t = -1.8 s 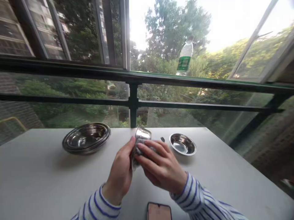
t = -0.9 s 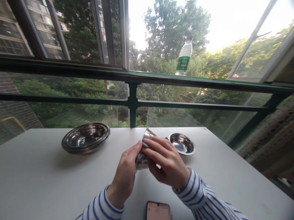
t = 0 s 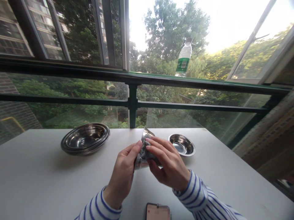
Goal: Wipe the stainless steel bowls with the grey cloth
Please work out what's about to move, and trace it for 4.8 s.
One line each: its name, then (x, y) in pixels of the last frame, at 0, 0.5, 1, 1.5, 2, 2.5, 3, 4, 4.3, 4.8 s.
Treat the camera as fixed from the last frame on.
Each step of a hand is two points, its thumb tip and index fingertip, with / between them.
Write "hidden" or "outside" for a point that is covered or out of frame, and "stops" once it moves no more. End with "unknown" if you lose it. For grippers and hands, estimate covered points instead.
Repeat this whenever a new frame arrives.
grey cloth: (147, 152) (147, 152) (159, 144) (159, 143) (151, 144) (160, 145) (145, 151) (143, 152) (149, 147) (144, 151)
left hand: (144, 142)/(149, 142) (144, 142)/(150, 143) (147, 146)/(152, 156) (146, 145)/(151, 154) (144, 144)/(150, 150) (140, 141)/(145, 148) (138, 139)/(143, 139) (140, 140)/(143, 144) (137, 139)/(142, 143) (142, 143)/(147, 144)
right hand: (151, 161)/(145, 148) (152, 159)/(147, 146) (161, 146)/(155, 137) (160, 148)/(154, 137) (158, 154)/(150, 144) (162, 144)/(156, 135) (148, 170)/(139, 162) (146, 172)/(137, 165) (153, 161)/(145, 151) (151, 165)/(142, 158)

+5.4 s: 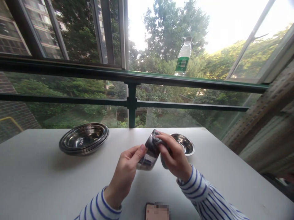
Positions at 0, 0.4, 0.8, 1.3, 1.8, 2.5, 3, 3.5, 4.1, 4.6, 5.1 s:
stainless steel bowl: (149, 151) (149, 151) (146, 149) (144, 147) (144, 148) (148, 150) (148, 151) (147, 151) (147, 154) (147, 152) (146, 150)
grey cloth: (160, 145) (161, 147) (142, 153) (146, 150) (145, 151) (152, 142) (153, 144) (162, 145) (160, 142) (157, 140) (144, 152)
left hand: (146, 146)/(152, 150) (145, 145)/(152, 151) (142, 142)/(146, 143) (139, 140)/(144, 137) (141, 141)/(146, 139) (146, 145)/(153, 143) (147, 146)/(154, 146) (145, 144)/(150, 147) (141, 141)/(144, 144) (142, 142)/(146, 141) (141, 142)/(148, 139)
right hand: (160, 147)/(153, 139) (161, 142)/(155, 135) (147, 173)/(138, 166) (151, 159)/(144, 150) (149, 160)/(143, 145) (159, 151)/(152, 137) (158, 152)/(152, 138) (164, 141)/(157, 131) (162, 144)/(156, 133) (158, 147)/(153, 135) (149, 166)/(140, 153)

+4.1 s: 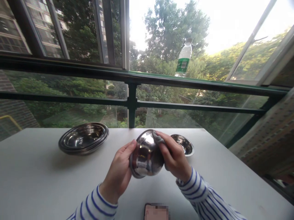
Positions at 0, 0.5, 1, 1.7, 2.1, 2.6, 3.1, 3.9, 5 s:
stainless steel bowl: (147, 154) (147, 152) (146, 150) (145, 152) (146, 151) (139, 149) (127, 163) (121, 162) (126, 164)
grey cloth: (160, 142) (157, 141) (143, 153) (149, 144) (163, 150) (161, 153) (146, 153) (138, 169) (135, 169)
left hand: (140, 141)/(144, 144) (142, 142)/(146, 141) (141, 142)/(147, 139) (144, 144)/(150, 146) (139, 140)/(142, 146) (126, 137)/(130, 137) (111, 154)/(116, 147) (103, 159)/(109, 147) (109, 160)/(117, 151)
right hand: (162, 144)/(155, 133) (158, 148)/(153, 136) (149, 166)/(139, 153) (153, 156)/(147, 141) (161, 142)/(155, 132) (160, 141)/(154, 130) (148, 158)/(140, 142) (142, 170)/(136, 150) (144, 182)/(131, 172)

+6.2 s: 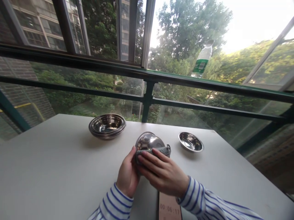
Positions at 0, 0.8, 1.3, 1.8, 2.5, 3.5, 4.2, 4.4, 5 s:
stainless steel bowl: (149, 151) (149, 155) (149, 157) (145, 161) (146, 165) (149, 165) (150, 164) stops
grey cloth: (153, 153) (170, 151) (178, 159) (157, 157) (151, 166) (154, 157) (157, 155) (164, 160) (167, 155)
left hand: (138, 148)/(146, 147) (138, 147)/(143, 147) (137, 149)/(142, 148) (132, 151)/(138, 146) (137, 152)/(142, 151) (140, 151)/(144, 151) (140, 151)/(144, 149) (139, 150)/(144, 152) (139, 150)/(144, 148)
right hand: (148, 176)/(138, 169) (165, 147)/(164, 135) (176, 149)/(172, 137) (159, 165)/(153, 150) (157, 168)/(149, 158) (158, 166)/(150, 154) (160, 160)/(152, 151) (151, 176)/(141, 169) (152, 171)/(143, 163)

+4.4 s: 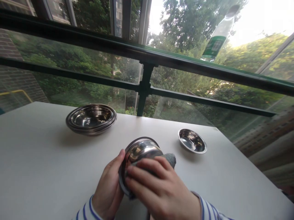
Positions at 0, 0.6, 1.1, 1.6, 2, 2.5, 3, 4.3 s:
stainless steel bowl: (141, 165) (140, 166) (142, 168) (139, 165) (136, 162) (139, 164) (132, 160) (133, 159)
grey cloth: (158, 165) (164, 159) (168, 158) (152, 152) (154, 149) (156, 147) (146, 161) (143, 166)
left hand: (129, 151)/(135, 153) (129, 151)/(135, 148) (129, 149)/(136, 145) (125, 149)/(132, 146) (120, 150)/(125, 144) (119, 150)/(125, 145) (117, 148)/(125, 142) (116, 149)/(124, 145)
right hand: (140, 188)/(129, 177) (142, 181)/(131, 169) (147, 174)/(136, 162) (158, 157)/(147, 147) (161, 155)/(150, 145) (162, 157)/(152, 145) (158, 168)/(145, 159) (149, 179)/(139, 170)

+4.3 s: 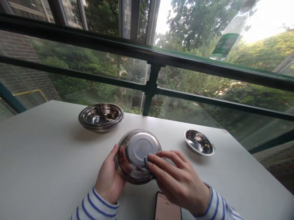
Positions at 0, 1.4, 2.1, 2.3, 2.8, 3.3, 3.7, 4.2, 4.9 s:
stainless steel bowl: (138, 156) (144, 159) (144, 162) (144, 163) (145, 162) (142, 160) (143, 160) (143, 163) (147, 166)
grey cloth: (149, 163) (146, 172) (147, 166) (153, 161) (152, 160) (152, 165) (151, 163) (153, 161) (154, 157)
left hand: (122, 146)/(130, 143) (127, 148)/(133, 147) (130, 148)/(136, 149) (130, 147)/(136, 148) (130, 148)/(136, 149) (125, 147)/(132, 147) (129, 148)/(133, 149) (130, 149)/(134, 149) (134, 148)/(141, 148)
right hand: (154, 176)/(145, 167) (148, 181)/(136, 169) (158, 171)/(147, 160) (160, 168)/(149, 158) (158, 167)/(148, 156) (155, 177)/(144, 170) (156, 172)/(144, 164) (159, 167)/(148, 159) (158, 160)/(149, 148)

